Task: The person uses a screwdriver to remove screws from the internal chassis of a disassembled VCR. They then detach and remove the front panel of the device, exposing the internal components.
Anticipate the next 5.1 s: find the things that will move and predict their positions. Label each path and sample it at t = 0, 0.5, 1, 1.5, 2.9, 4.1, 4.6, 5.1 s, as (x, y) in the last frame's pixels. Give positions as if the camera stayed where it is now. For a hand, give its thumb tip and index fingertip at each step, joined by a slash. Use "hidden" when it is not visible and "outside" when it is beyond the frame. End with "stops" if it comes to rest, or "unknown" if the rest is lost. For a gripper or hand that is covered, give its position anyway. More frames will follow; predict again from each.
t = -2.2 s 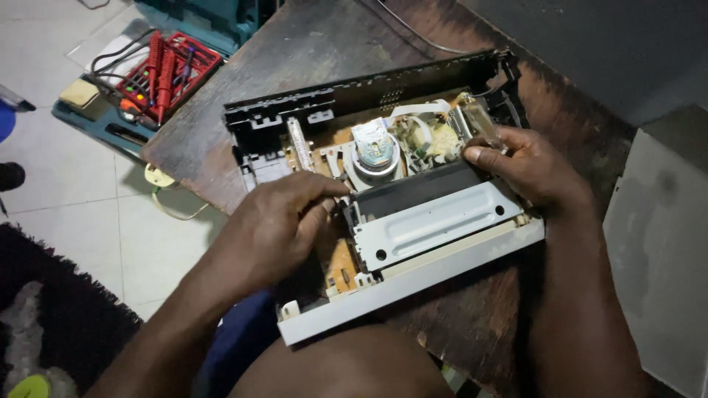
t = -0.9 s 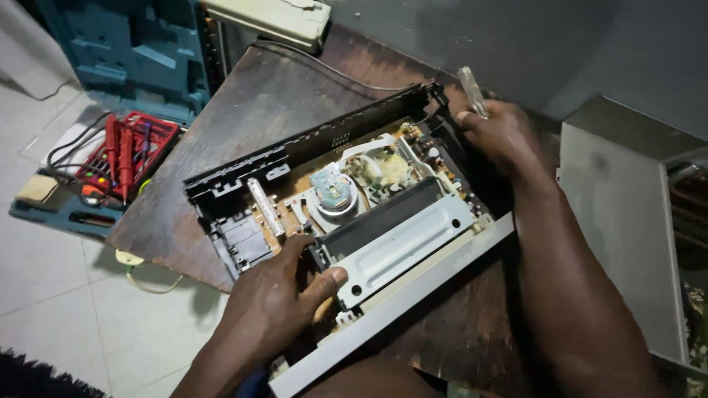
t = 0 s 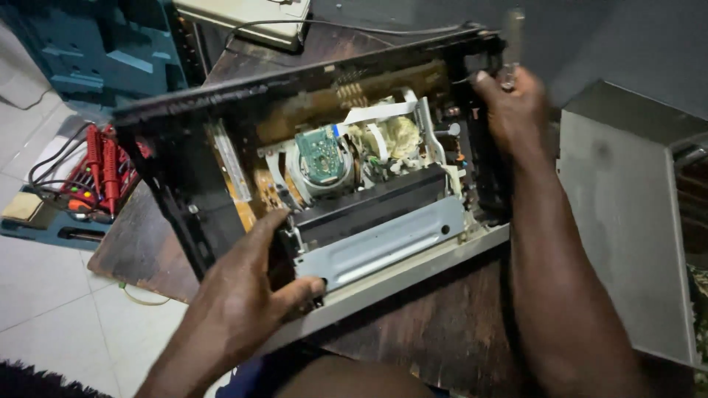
open silver and black VCR: (332, 182) (347, 157) (356, 149) (364, 158) (370, 164) (363, 159) (375, 156) (375, 152)
clear-handled screwdriver: (512, 55) (616, 98) (637, 110) (654, 145) (671, 195) (669, 313) (584, 307) (573, 293)
left hand: (320, 286)/(287, 212) (287, 259)/(276, 185) (286, 246)/(276, 181) (259, 233)/(249, 180) (255, 222)/(252, 183) (253, 228)/(247, 188) (264, 188)/(258, 153) (279, 185)/(283, 148)
right hand: (479, 76)/(492, 87) (564, 94)/(568, 89) (581, 105)/(589, 97) (597, 119)/(632, 108) (657, 194)/(661, 156) (630, 285)/(607, 273) (539, 273)/(559, 288) (567, 292)/(547, 264)

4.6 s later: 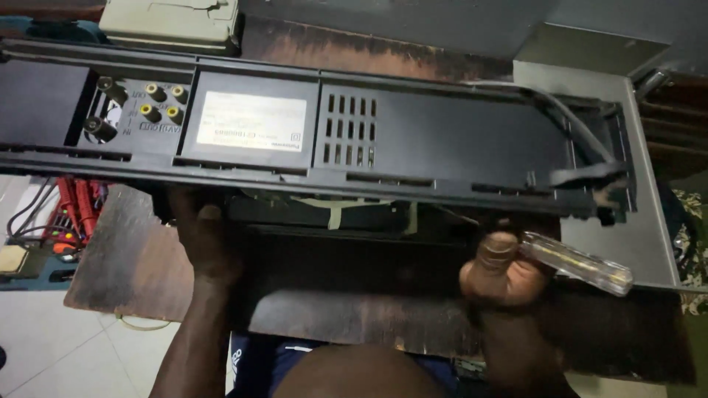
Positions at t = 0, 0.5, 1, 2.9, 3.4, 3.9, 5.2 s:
open silver and black VCR: (315, 144) (315, 139) (319, 135) (364, 131) (355, 130) (377, 131) (334, 124)
clear-handled screwdriver: (548, 252) (539, 241) (535, 223) (585, 196) (584, 193) (597, 192) (547, 222)
left hand: (212, 195)/(201, 162) (222, 190)/(221, 153) (221, 182)/(214, 137) (230, 214)/(265, 171) (232, 223)/(265, 175) (228, 227)/(234, 201) (253, 224)/(258, 183)
right hand: (501, 228)/(524, 238) (534, 241)/(511, 217) (466, 218)/(465, 204) (549, 222)/(539, 208) (548, 190)/(533, 164) (543, 227)/(543, 228) (495, 218)/(507, 206)

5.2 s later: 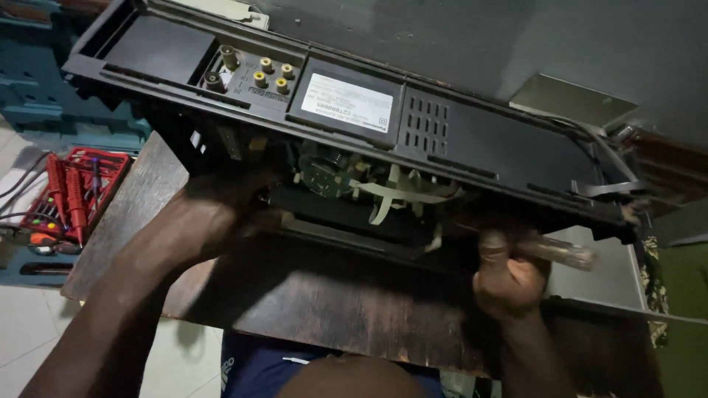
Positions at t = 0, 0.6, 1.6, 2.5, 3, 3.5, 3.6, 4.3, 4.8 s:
open silver and black VCR: (354, 138) (355, 135) (353, 140) (353, 137) (357, 136) (362, 132) (371, 136) (367, 160) (360, 173)
clear-handled screwdriver: (537, 247) (539, 260) (492, 251) (433, 240) (422, 240) (425, 223) (433, 217) (453, 170) (455, 159)
left hand: (277, 222)/(284, 183) (276, 219)/(276, 174) (287, 209)/(274, 176) (296, 205)/(273, 179) (296, 185)/(288, 175) (292, 178)/(286, 173) (298, 169)/(285, 167) (296, 138)/(295, 156) (302, 149)/(295, 169)
right hand: (490, 240)/(499, 230) (501, 241)/(488, 233) (449, 228)/(449, 218) (430, 245)/(430, 228) (431, 252)/(423, 242) (438, 240)/(428, 228) (430, 221)/(424, 205) (436, 190)/(426, 183) (435, 188)/(420, 173)

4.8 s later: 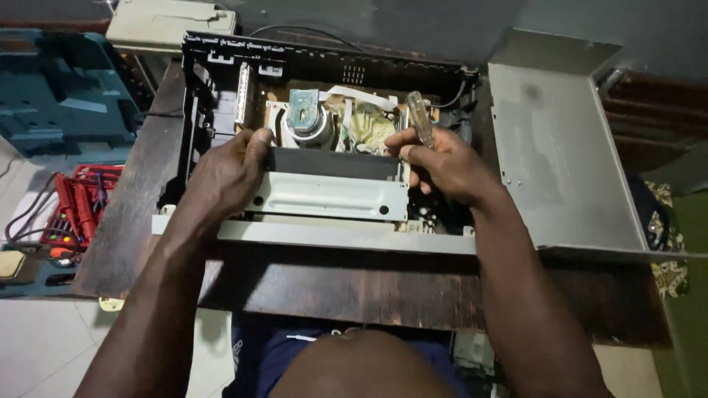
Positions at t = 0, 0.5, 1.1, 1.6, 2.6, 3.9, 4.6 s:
open silver and black VCR: (330, 149) (329, 169) (330, 175) (328, 175) (326, 185) (343, 175) (339, 183)
clear-handled screwdriver: (421, 124) (408, 133) (403, 142) (398, 143) (500, 245) (609, 173) (605, 180)
left hand: (268, 132)/(270, 154) (284, 143)/(273, 167) (270, 156)/(242, 165) (323, 288)/(316, 246) (200, 254)/(184, 246) (145, 169)/(121, 167) (150, 182)/(125, 177)
right hand: (405, 155)/(391, 143) (405, 165)/(389, 156) (392, 171)/(387, 166) (389, 170)/(388, 164) (478, 247)/(483, 230) (564, 162)/(557, 211) (563, 178)/(551, 193)

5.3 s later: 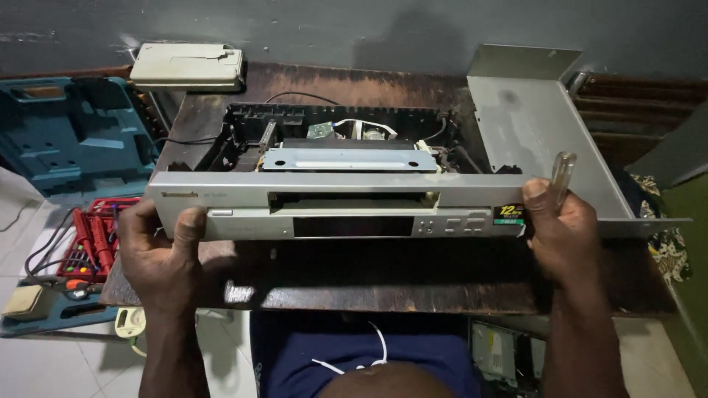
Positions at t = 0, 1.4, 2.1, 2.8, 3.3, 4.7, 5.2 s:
clear-handled screwdriver: (560, 185) (493, 232) (496, 225) stops
left hand: (195, 211)/(166, 203) (210, 247)/(193, 233) (191, 245)/(186, 227) (233, 172)/(228, 172) (202, 129)/(196, 131) (42, 125)/(16, 137) (201, 186)/(203, 178)
right hand: (529, 184)/(522, 190) (476, 239)/(475, 224) (475, 233)/(477, 238) (476, 237)/(478, 243) (476, 234)/(478, 243) (477, 231)/(479, 236) (475, 233)/(478, 235)

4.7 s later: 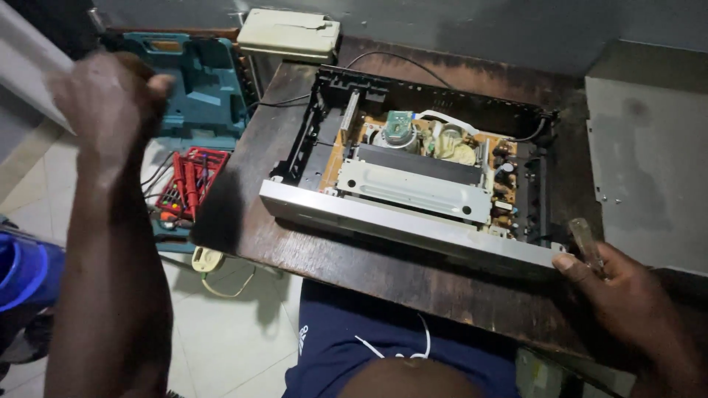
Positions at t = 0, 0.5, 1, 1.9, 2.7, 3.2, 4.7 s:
open silver and black VCR: (420, 175) (420, 174) (423, 174) (425, 168) (414, 169) (413, 169) (438, 151)
clear-handled screwdriver: (587, 248) (585, 253) (586, 246) (516, 161) (642, 144) (628, 152) (675, 140)
left hand: (166, 78)/(146, 86) (287, 156)/(289, 149) (275, 174)/(273, 165) (359, 154)/(349, 156) (353, 148)/(343, 154) (348, 150)/(337, 148) (477, 203)/(469, 200)
right hand: (563, 258)/(562, 264) (561, 261)/(562, 262) (561, 250)/(563, 258) (505, 178)/(505, 180) (636, 125)/(598, 140) (612, 137)/(598, 151) (667, 132)/(618, 144)

